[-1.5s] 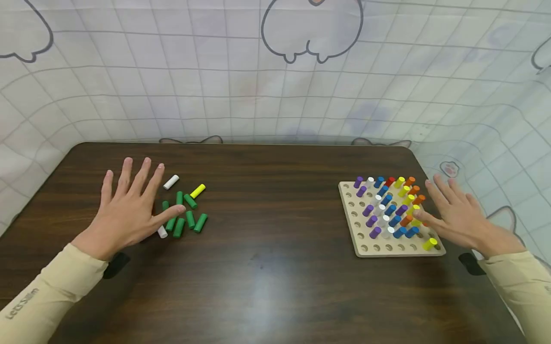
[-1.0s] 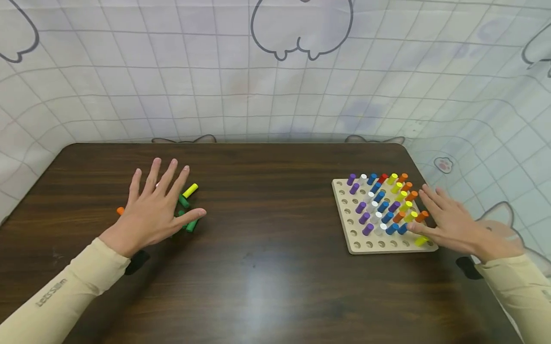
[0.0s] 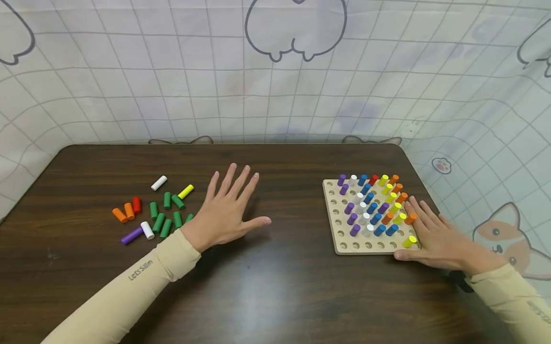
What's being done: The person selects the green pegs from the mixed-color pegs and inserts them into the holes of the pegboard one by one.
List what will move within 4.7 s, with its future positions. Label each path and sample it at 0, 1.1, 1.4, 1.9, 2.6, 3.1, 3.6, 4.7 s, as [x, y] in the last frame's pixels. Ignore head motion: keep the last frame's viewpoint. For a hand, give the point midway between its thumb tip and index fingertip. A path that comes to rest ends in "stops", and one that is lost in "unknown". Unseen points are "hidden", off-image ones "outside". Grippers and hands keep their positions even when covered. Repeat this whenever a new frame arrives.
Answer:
wooden pegboard with colored pegs: [372, 215] [346, 211] [338, 210] [319, 207] [298, 207] [284, 207] [271, 208] [261, 211]

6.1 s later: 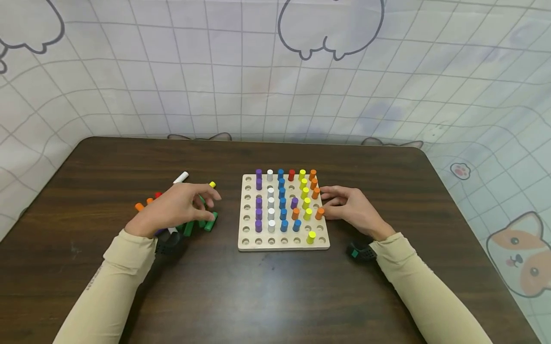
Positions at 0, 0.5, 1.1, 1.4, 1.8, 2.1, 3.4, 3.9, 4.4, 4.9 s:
green peg: [211, 221] [213, 220] [214, 220] [216, 217] [219, 208] [219, 196] [236, 170] [243, 171] [250, 171] [249, 174]
left hand: [218, 210] [221, 212] [222, 211] [222, 209] [224, 203] [224, 190] [238, 167] [244, 169] [250, 169] [249, 172]

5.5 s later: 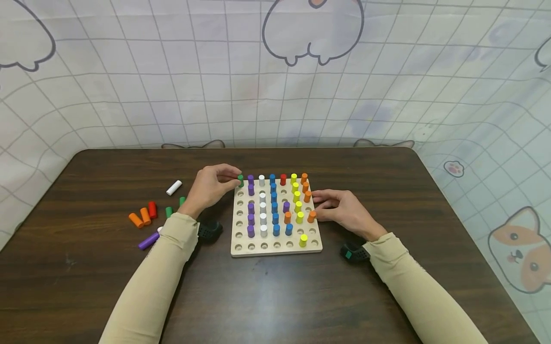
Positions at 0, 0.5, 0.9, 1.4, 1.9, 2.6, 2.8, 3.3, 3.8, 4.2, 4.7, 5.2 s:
green peg: hidden hidden hidden hidden [169, 218] [169, 218] [169, 218] [171, 215] [172, 212] [168, 207] [177, 192] [197, 181]
left hand: [241, 178] [237, 172] [227, 171] [217, 183] [202, 189] [179, 203] [177, 207] [178, 209] [177, 209] [173, 205] [180, 192] [201, 184]

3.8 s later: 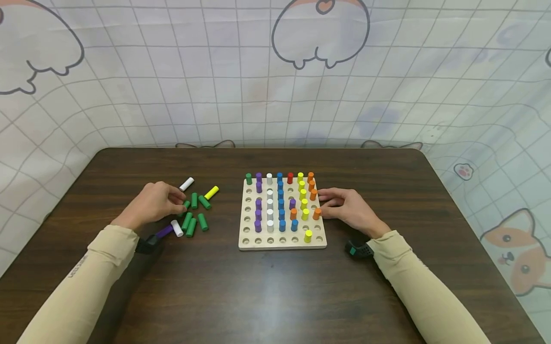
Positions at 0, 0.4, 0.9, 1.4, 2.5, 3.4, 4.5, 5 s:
green peg: [185, 206] [182, 202] [190, 188] [209, 178] [239, 175] [249, 185] stops
left hand: [190, 204] [186, 200] [193, 188] [212, 181] [240, 175] [249, 183] [247, 184] [239, 181]

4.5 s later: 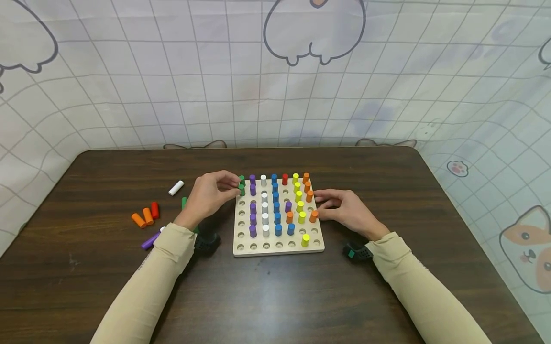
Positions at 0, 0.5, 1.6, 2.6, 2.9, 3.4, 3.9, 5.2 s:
green peg: [183, 204] [183, 204] [183, 204] [183, 204] [184, 205] [182, 203] [183, 203] [185, 186]
left hand: [240, 187] [232, 184] [207, 188] [189, 197] [189, 198] [189, 197] [190, 198] [188, 186]

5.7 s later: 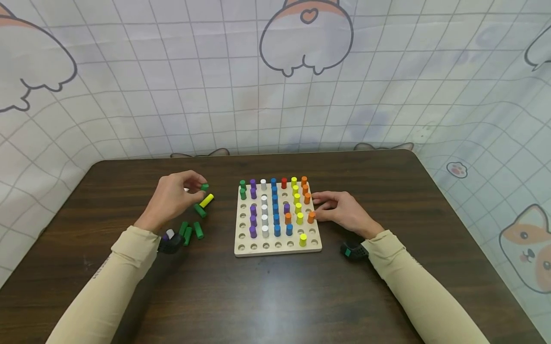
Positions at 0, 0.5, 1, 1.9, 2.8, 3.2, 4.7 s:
green peg: [204, 187] [222, 188] [236, 191] [241, 199] stops
left hand: [206, 189] [223, 189] [237, 192] [242, 198] [242, 200] [240, 200] [205, 207]

